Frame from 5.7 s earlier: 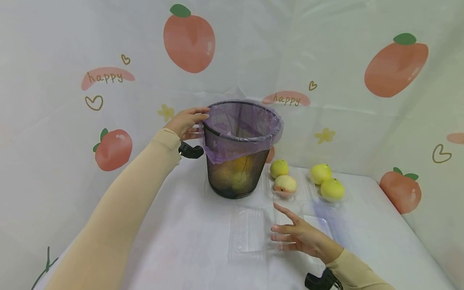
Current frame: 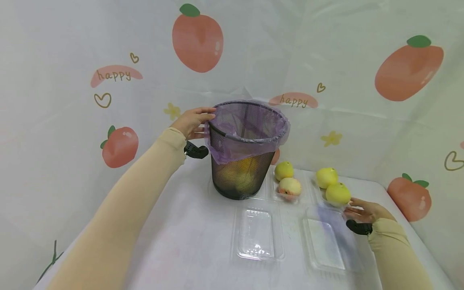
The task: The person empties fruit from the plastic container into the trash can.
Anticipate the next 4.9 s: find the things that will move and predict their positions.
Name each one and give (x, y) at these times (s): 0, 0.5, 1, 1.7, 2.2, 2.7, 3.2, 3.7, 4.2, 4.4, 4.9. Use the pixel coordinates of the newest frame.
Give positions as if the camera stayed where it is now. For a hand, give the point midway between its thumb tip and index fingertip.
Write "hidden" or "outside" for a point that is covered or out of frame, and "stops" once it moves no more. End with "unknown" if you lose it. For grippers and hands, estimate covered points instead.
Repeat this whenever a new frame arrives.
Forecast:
clear plastic container: hidden hidden hidden (335, 178) (332, 159) (331, 135) (323, 115) (318, 107) (312, 102) (311, 99) (306, 95)
yellow pear: hidden hidden hidden (334, 177) (329, 159) (326, 137) (318, 118) (312, 111) (307, 108) (307, 106) (301, 102)
yellow pear: hidden hidden hidden (329, 161) (326, 141) (325, 116) (317, 96) (311, 90) (306, 87) (305, 85) (300, 81)

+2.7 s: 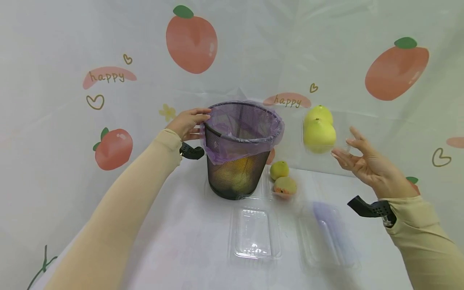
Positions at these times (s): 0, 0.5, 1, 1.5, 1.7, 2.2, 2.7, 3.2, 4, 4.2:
clear plastic container: (324, 135) (316, 115) (311, 107) (305, 102) (305, 100) (299, 95) (294, 93) (292, 91) (288, 90) (287, 90)
yellow pear: (320, 136) (311, 118) (306, 111) (301, 108) (300, 106) (295, 103) (290, 101) (288, 100) (285, 99) (284, 99)
yellow pear: (318, 116) (310, 97) (304, 90) (299, 87) (298, 86) (294, 81) (288, 80) (286, 78) (282, 77) (280, 77)
right hand: (349, 136) (342, 113) (334, 100) (327, 92) (326, 89) (317, 83) (310, 80) (304, 79) (300, 77) (299, 77)

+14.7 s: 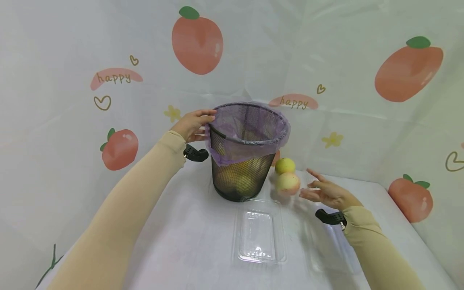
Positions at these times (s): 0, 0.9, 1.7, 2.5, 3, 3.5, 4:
clear plastic container: (289, 181) (314, 161) (324, 120) (312, 100) (304, 95) (298, 93) (294, 92)
yellow-green pear: (285, 166) (311, 144) (324, 100) (309, 84) (299, 80) (291, 80) (288, 79)
pale pink peach: (288, 184) (310, 163) (318, 124) (304, 109) (298, 106) (293, 106) (291, 105)
right hand: (309, 179) (337, 164) (351, 121) (331, 96) (319, 90) (310, 90) (305, 88)

